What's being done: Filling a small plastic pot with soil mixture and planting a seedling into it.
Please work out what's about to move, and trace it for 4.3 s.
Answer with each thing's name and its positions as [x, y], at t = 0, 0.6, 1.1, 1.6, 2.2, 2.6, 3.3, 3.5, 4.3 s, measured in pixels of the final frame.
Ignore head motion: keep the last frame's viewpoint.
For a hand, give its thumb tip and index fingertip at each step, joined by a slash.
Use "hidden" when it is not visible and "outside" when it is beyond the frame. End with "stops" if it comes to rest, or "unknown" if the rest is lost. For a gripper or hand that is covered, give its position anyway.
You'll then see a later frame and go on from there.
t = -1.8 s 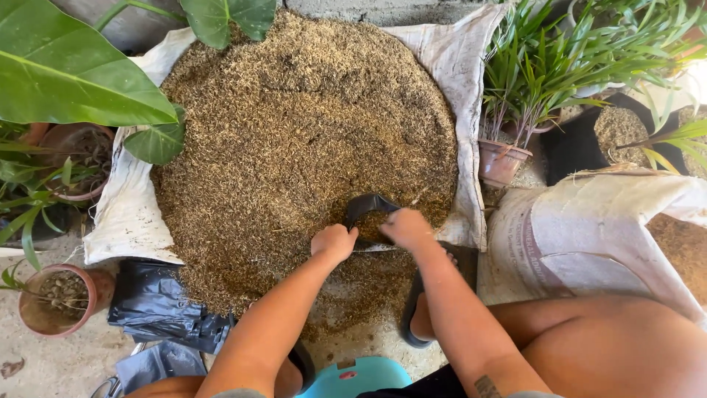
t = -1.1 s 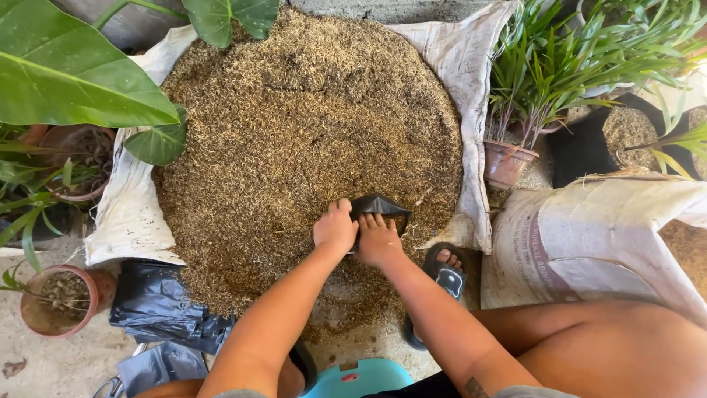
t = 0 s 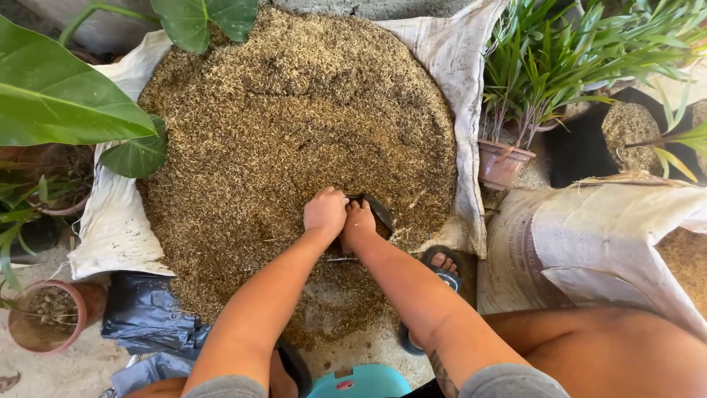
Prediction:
left hand: [348, 202]/[340, 207] [365, 202]/[364, 199] [357, 195]/[358, 198] [357, 196]/[352, 199] [355, 213]/[341, 198] [357, 199]/[356, 203] [351, 200]/[348, 205] [347, 203]/[345, 205] [336, 217]/[333, 216]
right hand: [344, 238]/[343, 212] [341, 253]/[352, 215] [334, 242]/[348, 205] [393, 228]/[400, 230] [383, 212]/[386, 218] [349, 236]/[351, 215] [347, 230]/[355, 206] [344, 238]/[351, 205] [390, 205]/[389, 203]

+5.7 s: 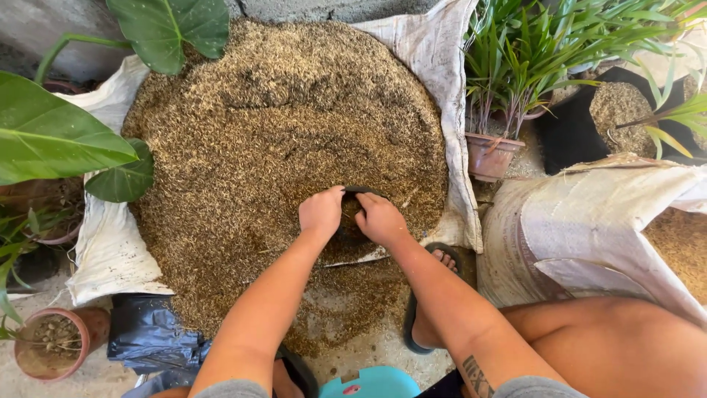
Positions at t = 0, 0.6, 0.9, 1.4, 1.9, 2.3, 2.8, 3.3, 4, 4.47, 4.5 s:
small black plastic grow bag: [355, 217] [357, 218] [364, 219] [356, 233] [359, 229] [360, 231] [362, 233] [363, 242] stops
left hand: [344, 192]/[346, 192] [337, 211]/[330, 208] [340, 230]/[333, 222] [336, 252]/[330, 245] [342, 261]/[337, 263] [341, 273]/[336, 264] [341, 258]/[339, 238] [353, 259]/[339, 228] [359, 269]/[342, 227] stops
right hand: [361, 211]/[356, 195] [360, 202]/[363, 197] [382, 213]/[385, 212] [367, 225]/[373, 223] [288, 192]/[305, 196] [298, 190]/[296, 202] [319, 171]/[302, 187] [368, 191]/[350, 207] [359, 218]/[364, 219] [362, 229]/[370, 211] [363, 231]/[369, 213]

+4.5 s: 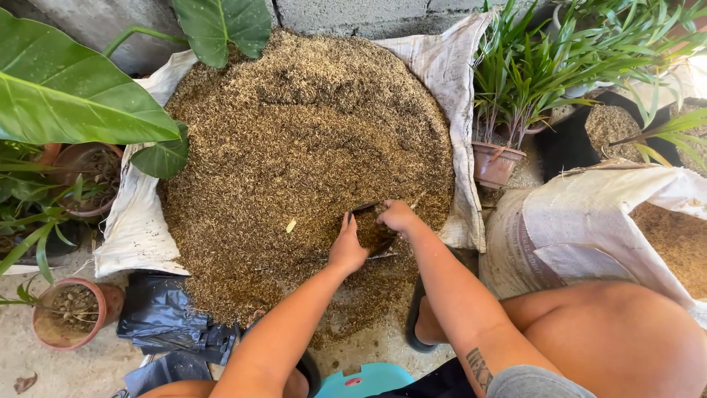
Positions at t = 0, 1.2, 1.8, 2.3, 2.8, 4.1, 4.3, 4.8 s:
left hand: [368, 252]/[354, 218] [360, 252]/[352, 214] [360, 249]/[365, 235] [370, 251]/[376, 232] [357, 255]/[360, 235] [347, 229]/[342, 224] [339, 227]/[335, 223] [346, 227]/[341, 224]
right hand: [371, 226]/[376, 211] [381, 230]/[369, 225] [375, 232]/[362, 220] [393, 245]/[381, 230] [381, 262]/[366, 235] [381, 213]/[390, 226] [384, 216]/[387, 220] [389, 227]/[392, 233]

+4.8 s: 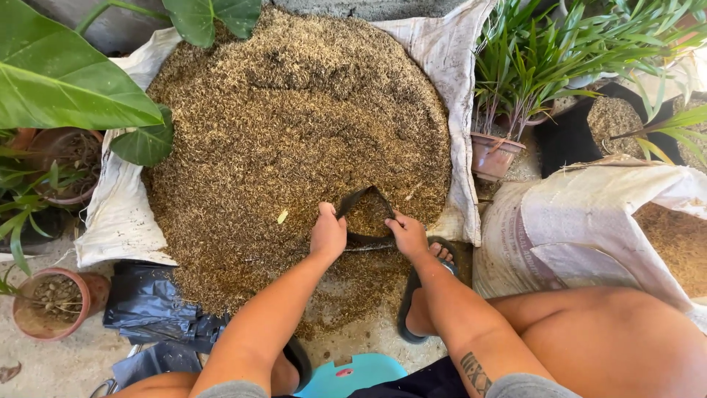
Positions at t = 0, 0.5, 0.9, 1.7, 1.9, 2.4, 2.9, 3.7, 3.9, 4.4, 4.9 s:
small black plastic grow bag: [365, 216] [363, 214] [367, 215] [376, 208] [377, 212] [378, 216] [378, 213] [387, 210] [377, 211] [379, 207] [370, 209]
round terracotta-colored plastic pot: [56, 302] [56, 302] [56, 302] [56, 302] [56, 302] [56, 302] [56, 302] [56, 302] [56, 302] [76, 298] [73, 298]
small green seedling: [8, 287] [8, 287] [8, 287] [8, 287] [8, 287] [8, 287] [8, 287] [8, 287] [8, 287] [29, 282] [27, 284]
left hand: [341, 220]/[336, 217] [341, 222]/[332, 216] [343, 226]/[336, 221] [355, 216]/[351, 222] [356, 222]/[352, 227] [353, 224]/[350, 228] [363, 232]/[346, 216] [301, 234]/[297, 238] [187, 237]/[175, 236] [71, 323]/[68, 325] [98, 320]/[84, 328]
right hand: [385, 222]/[388, 227] [379, 227]/[384, 233] [380, 212]/[387, 221] [361, 231]/[365, 212] [369, 232]/[361, 220] [401, 231]/[390, 227] [374, 246]/[365, 224] [379, 206]/[377, 209] [365, 209]/[360, 211] [368, 207]/[367, 205] [364, 200]/[360, 200]

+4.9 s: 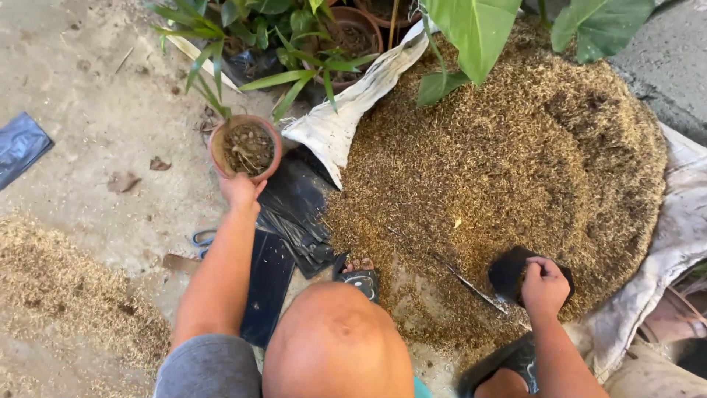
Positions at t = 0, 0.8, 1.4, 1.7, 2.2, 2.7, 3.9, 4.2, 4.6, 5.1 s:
round terracotta-colored plastic pot: [245, 148] [437, 235] [323, 187] [242, 150] [240, 162] stops
small green seedling: [219, 108] [454, 184] [523, 218] [601, 265] [637, 309] [639, 298] [548, 273] [552, 264] [544, 275] [544, 282]
left hand: [241, 176]/[223, 172] [409, 239]/[410, 210] [300, 210]/[290, 191] [236, 176]/[212, 157] [219, 171]/[222, 188] [445, 198]/[442, 193] [558, 291]/[541, 283] [546, 274]/[535, 270] [549, 282]/[540, 282] [544, 282]/[535, 279]
right hand: [532, 267]/[525, 262] [417, 212]/[421, 222] [475, 232]/[467, 233] [552, 263]/[540, 265] [590, 305]/[582, 298] [592, 296]/[581, 289] [544, 286]/[541, 278] [553, 292]/[557, 295] [545, 293]/[538, 299] [561, 291]/[551, 293]

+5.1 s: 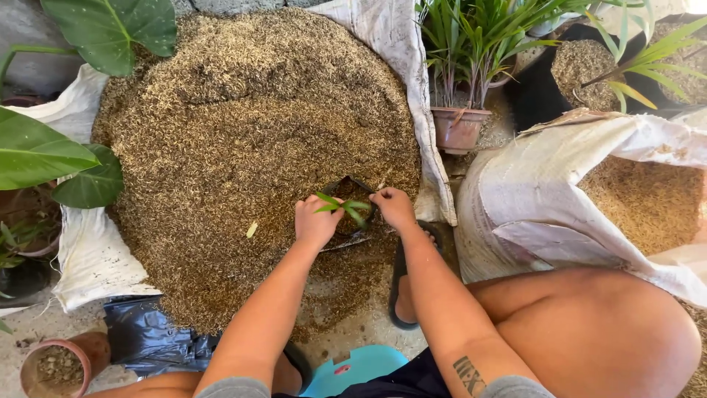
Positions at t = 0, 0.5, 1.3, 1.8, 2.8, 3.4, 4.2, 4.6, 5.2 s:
small green seedling: [345, 207] [354, 200] [346, 200] [350, 207] [351, 198] [353, 200] [365, 201] [357, 195] [358, 192]
left hand: [341, 209]/[339, 211] [341, 210]/[340, 208] [338, 213]/[340, 208] [343, 211]/[344, 209] [344, 209]/[346, 207] [340, 212]/[343, 209] [293, 201]/[297, 188] [207, 228]/[196, 249] [210, 248]/[234, 237]
right hand: [372, 194]/[372, 201] [377, 201]/[375, 204] [351, 104]/[357, 116] [319, 107]/[311, 122] [377, 194]/[366, 202] [376, 205]/[376, 199] [350, 210]/[351, 205] [346, 204]/[349, 201] [342, 209]/[349, 201]

